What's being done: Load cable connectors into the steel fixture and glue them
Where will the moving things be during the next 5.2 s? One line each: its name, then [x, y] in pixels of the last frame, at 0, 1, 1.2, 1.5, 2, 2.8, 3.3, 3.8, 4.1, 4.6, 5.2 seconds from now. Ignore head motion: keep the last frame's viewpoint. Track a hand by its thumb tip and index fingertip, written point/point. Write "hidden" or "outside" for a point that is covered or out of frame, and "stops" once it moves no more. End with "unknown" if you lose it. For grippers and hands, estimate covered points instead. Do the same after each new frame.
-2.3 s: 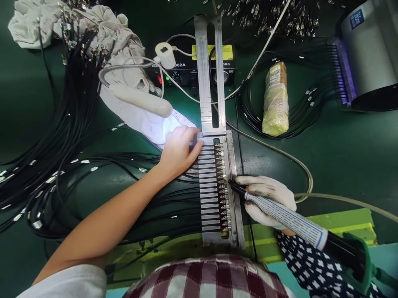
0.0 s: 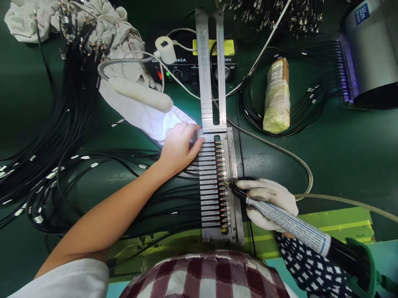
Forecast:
glue dispenser syringe: [302, 230] [303, 242] [302, 239] [303, 241] [302, 239] [305, 247] [307, 248] [305, 246] [305, 244] [307, 257] [308, 259]
right hand: [241, 206]/[242, 198] [243, 211]/[244, 205] [241, 210]/[242, 203] [242, 212]/[243, 206] [242, 211]/[244, 204] [242, 215]/[243, 209] [244, 219]/[244, 212] [243, 217]/[244, 211] [244, 214]/[244, 208] [244, 224]/[244, 218] [244, 226]/[244, 220]

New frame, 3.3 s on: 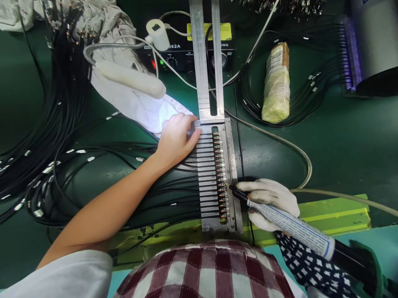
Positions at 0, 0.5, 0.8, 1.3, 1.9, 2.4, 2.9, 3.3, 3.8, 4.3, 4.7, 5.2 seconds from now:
glue dispenser syringe: [304, 233] [303, 231] [303, 229] [304, 241] [305, 244] [304, 241] [304, 239] [313, 257] [305, 249] [308, 253] [307, 250] [314, 263]
right hand: [243, 208]/[242, 201] [242, 206]/[243, 200] [242, 204]/[243, 197] [242, 213]/[242, 206] [242, 215]/[242, 209] [242, 213]/[243, 207] [243, 212]/[242, 205] [248, 225]/[247, 215] [242, 221]/[242, 213] [243, 223]/[243, 215] [243, 220]/[243, 214] [248, 229]/[247, 219]

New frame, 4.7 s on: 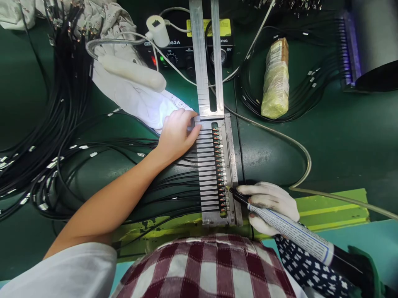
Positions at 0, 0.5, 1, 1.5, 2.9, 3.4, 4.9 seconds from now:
glue dispenser syringe: [304, 238] [310, 250] [305, 246] [307, 251] [306, 263] [307, 261] [311, 264]
right hand: [243, 212]/[243, 205] [247, 220]/[246, 211] [244, 218]/[243, 211] [243, 221]/[244, 214] [243, 228]/[243, 222] [243, 227]/[243, 221] [247, 229]/[248, 223]

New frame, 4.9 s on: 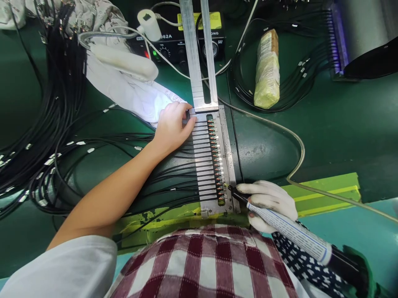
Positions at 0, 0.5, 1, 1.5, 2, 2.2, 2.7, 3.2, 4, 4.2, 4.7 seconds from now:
glue dispenser syringe: [302, 237] [299, 244] [301, 247] [302, 246] [299, 243] [300, 245] [318, 265] [301, 254] [304, 259] [304, 258] [302, 254]
right hand: [243, 212]/[243, 206] [240, 217]/[240, 210] [241, 218]/[241, 213] [242, 218]/[242, 213] [240, 217]/[240, 210] [242, 216]/[241, 211] [252, 229]/[250, 219] [240, 222]/[241, 216] stops

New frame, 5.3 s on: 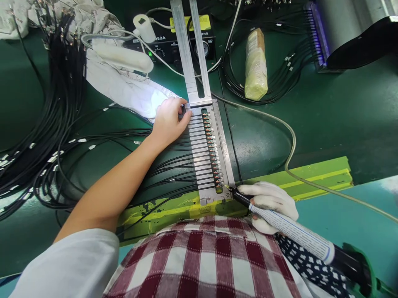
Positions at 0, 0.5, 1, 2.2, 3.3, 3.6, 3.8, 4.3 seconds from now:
glue dispenser syringe: [305, 237] [293, 232] [295, 235] [300, 231] outside outside outside outside
tape-wrapped tube sleeve: [256, 65] [256, 65] [256, 65] [256, 65] [237, 104] [205, 140] [202, 147] [216, 161]
left hand: [183, 113]/[183, 107] [183, 112]/[183, 107] [183, 112]/[183, 107] [184, 112]/[182, 105] [201, 142]/[215, 104] [164, 172]/[173, 153] [161, 177]/[170, 164] [177, 187]/[193, 173]
right hand: [246, 214]/[244, 205] [237, 212]/[238, 204] [240, 214]/[240, 207] [244, 209]/[244, 202] outside unknown

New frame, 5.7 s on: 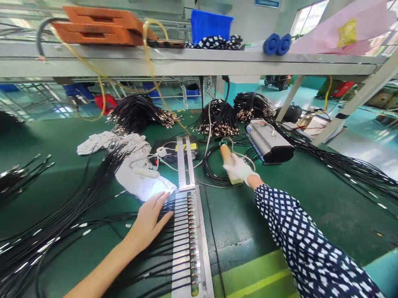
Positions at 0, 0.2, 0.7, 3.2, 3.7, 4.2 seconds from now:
tape-wrapped tube sleeve: [224, 180] [228, 165] hidden [231, 167] stops
slotted steel fixture: [188, 236] [188, 236] [189, 220] [345, 245] [339, 186] [325, 176]
bundle of black cables: [106, 248] [106, 248] [106, 248] [199, 268] [280, 219] [280, 219]
left hand: [164, 212]/[165, 195] [166, 210]/[167, 197] [167, 208]/[167, 196] [188, 241]/[195, 233] [240, 218]/[238, 213] [190, 188]/[185, 193]

